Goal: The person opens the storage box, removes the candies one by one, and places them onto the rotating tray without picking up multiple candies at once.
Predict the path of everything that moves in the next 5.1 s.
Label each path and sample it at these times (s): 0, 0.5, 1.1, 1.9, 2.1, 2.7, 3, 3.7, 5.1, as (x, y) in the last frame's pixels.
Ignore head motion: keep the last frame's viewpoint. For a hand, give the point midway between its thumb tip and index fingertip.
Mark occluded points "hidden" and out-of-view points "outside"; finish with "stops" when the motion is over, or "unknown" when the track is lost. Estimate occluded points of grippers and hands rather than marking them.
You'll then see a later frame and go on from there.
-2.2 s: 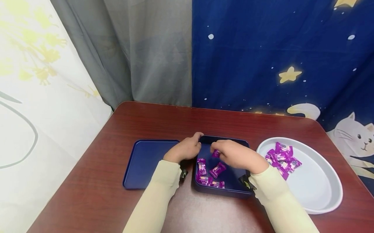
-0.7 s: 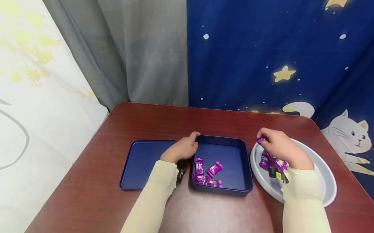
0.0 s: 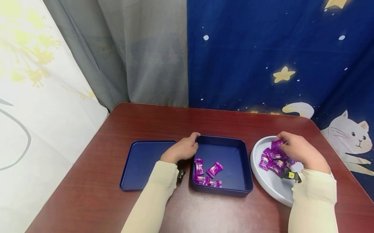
right hand: (276, 144) (275, 148) (277, 151) (275, 144) (275, 143) (272, 140) (265, 139) (238, 142) (208, 171)

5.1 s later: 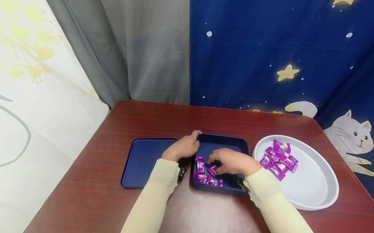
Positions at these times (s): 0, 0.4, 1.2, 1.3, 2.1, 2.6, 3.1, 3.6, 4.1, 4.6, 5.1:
purple wrapped candy: (214, 169) (214, 169) (216, 159) (217, 157) (221, 150) (231, 148) (245, 143) (268, 140) (280, 145) (280, 148) (279, 151)
right hand: (209, 170) (213, 171) (213, 162) (214, 160) (217, 152) (227, 148) (242, 142) (265, 140) (279, 143) (280, 148) (279, 151)

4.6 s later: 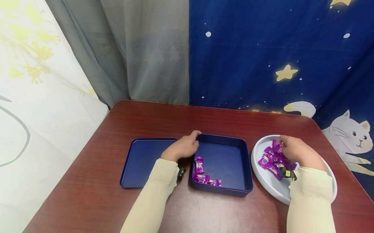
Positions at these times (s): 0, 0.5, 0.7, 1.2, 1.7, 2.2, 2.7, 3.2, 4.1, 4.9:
right hand: (279, 148) (278, 151) (278, 149) (275, 143) (268, 140) (249, 138) (222, 146) (206, 160) (199, 170) (199, 170)

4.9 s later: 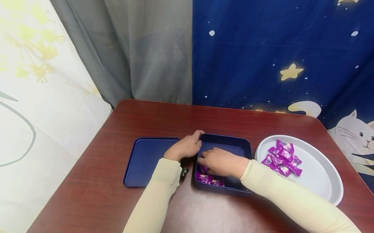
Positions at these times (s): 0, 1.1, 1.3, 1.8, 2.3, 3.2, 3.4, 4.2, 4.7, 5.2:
purple wrapped candy: (204, 168) (215, 157) (217, 157) (225, 149) (231, 145) (269, 143) (275, 146) (276, 152) stops
right hand: (202, 169) (215, 158) (217, 158) (221, 149) (228, 146) (266, 141) (272, 143) (277, 151) (278, 152) (275, 143)

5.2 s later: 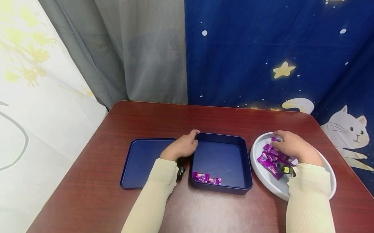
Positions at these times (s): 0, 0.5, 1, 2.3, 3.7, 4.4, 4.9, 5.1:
purple wrapped candy: (201, 175) (201, 175) (201, 175) (201, 175) (200, 173) (204, 165) stops
right hand: (269, 140) (270, 137) (261, 135) (202, 164) (199, 174) (203, 164) stops

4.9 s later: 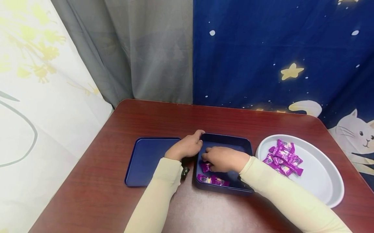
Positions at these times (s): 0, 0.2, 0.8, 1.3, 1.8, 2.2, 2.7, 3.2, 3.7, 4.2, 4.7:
purple wrapped candy: (206, 166) (206, 166) (210, 161) (213, 161) (221, 151) (227, 147) (245, 143) (269, 144) (276, 151) stops
right hand: (206, 166) (205, 165) (207, 162) (209, 160) (218, 151) (224, 146) (242, 143) (267, 143) (276, 150) stops

